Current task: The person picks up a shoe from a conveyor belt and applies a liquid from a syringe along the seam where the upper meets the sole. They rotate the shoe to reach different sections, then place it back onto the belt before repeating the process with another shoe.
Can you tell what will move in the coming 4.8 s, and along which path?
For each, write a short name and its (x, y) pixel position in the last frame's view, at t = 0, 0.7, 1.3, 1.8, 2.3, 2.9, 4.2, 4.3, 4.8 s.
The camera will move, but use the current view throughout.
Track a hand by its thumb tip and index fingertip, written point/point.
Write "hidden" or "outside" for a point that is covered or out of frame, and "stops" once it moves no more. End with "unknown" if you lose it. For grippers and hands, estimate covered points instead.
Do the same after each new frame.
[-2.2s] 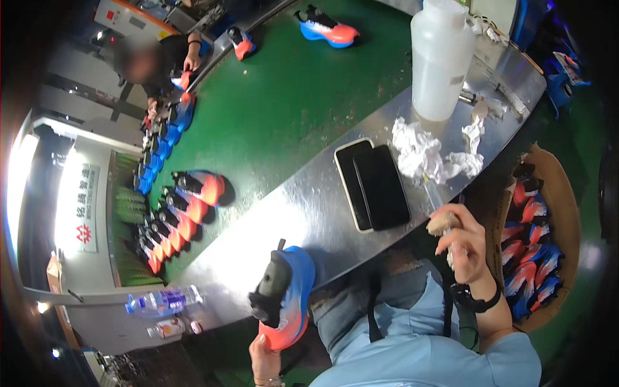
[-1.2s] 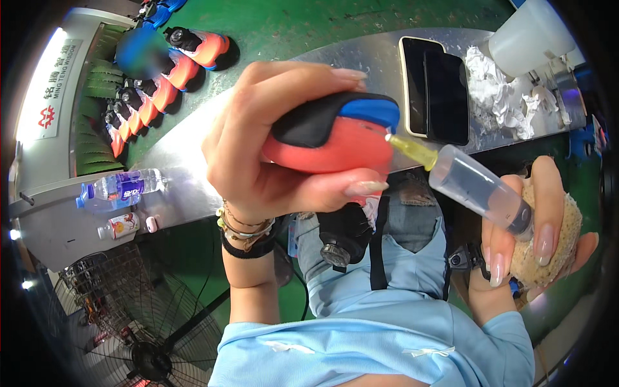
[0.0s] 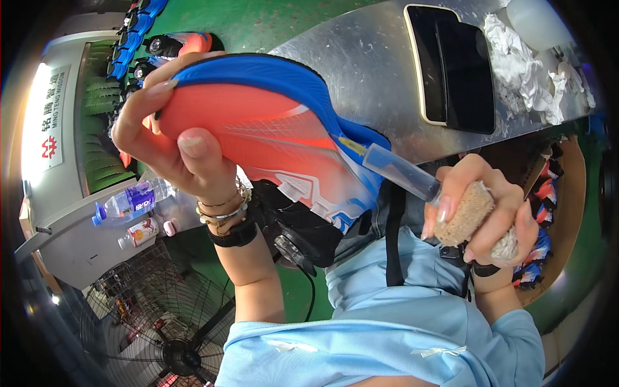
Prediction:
coral and blue sneaker: (276, 145) (283, 136) (284, 147) (315, 183) (324, 175) (339, 154) (320, 120) (318, 122) (301, 134)
syringe with sponge pad: (404, 174) (408, 172) (384, 148) (375, 181) (435, 219) (474, 216) (462, 212) (493, 203) (501, 98)
left hand: (191, 138)/(153, 85) (178, 82)/(173, 81) (215, 184)/(213, 180) (322, 252)/(327, 223) (383, 230)/(397, 177) (410, 163)/(417, 120) (362, 112)/(394, 97) (354, 114)/(388, 97) (362, 137)/(393, 126)
right hand: (549, 207)/(473, 263) (507, 201)/(455, 243) (473, 175)/(425, 218) (458, 211)/(422, 236) (510, 296)/(469, 320) (548, 324)/(467, 335) (480, 355)/(442, 310) (489, 355)/(454, 301) (417, 231)/(431, 151)

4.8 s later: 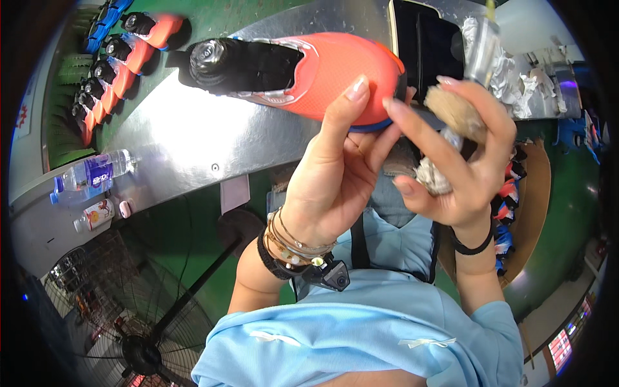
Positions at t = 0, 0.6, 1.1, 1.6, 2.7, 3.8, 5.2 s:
coral and blue sneaker: (295, 75) (163, 11) (175, 12) stops
coral and blue sneaker: hidden outside outside outside (269, 177) (240, 109) (243, 117)
syringe with sponge pad: (480, 63) (497, 107) (509, 113) (507, 109) (516, 149) (396, 130) (349, 135)
left hand: (352, 86)/(378, 86) (176, 27)/(189, 25) outside outside (255, 161)/(193, 84) (192, 96)/(192, 13) (157, 90)/(179, 88)
right hand: (404, 180)/(415, 107) (502, 162)/(485, 142) (541, 170)/(508, 163) (536, 172)/(512, 158) (577, 286)/(518, 267) (572, 204)/(490, 231) (436, 171)/(402, 208)

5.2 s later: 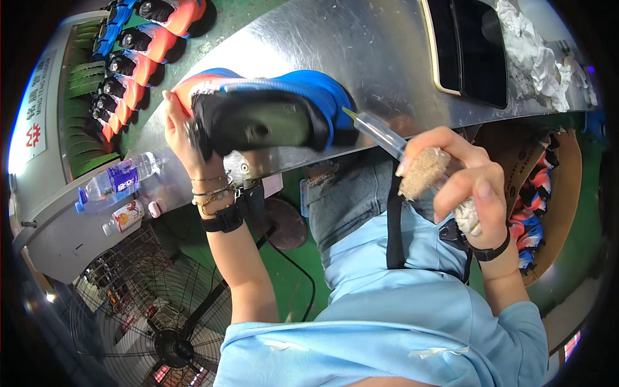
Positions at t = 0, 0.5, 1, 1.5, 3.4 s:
coral and blue sneaker: (266, 111) (277, 134) (305, 155) (311, 138) (326, 49)
syringe with sponge pad: (383, 136) (362, 131) (358, 160) (431, 194) (456, 162)
left hand: (169, 94)/(192, 88) (226, 202)/(243, 195) (318, 234)/(317, 197) (358, 200)/(372, 144) (376, 43)/(395, 51)
right hand: (482, 186)/(440, 218) (450, 160)/(415, 202) (460, 186)/(420, 231) (537, 279)/(481, 305) (496, 314)/(450, 275)

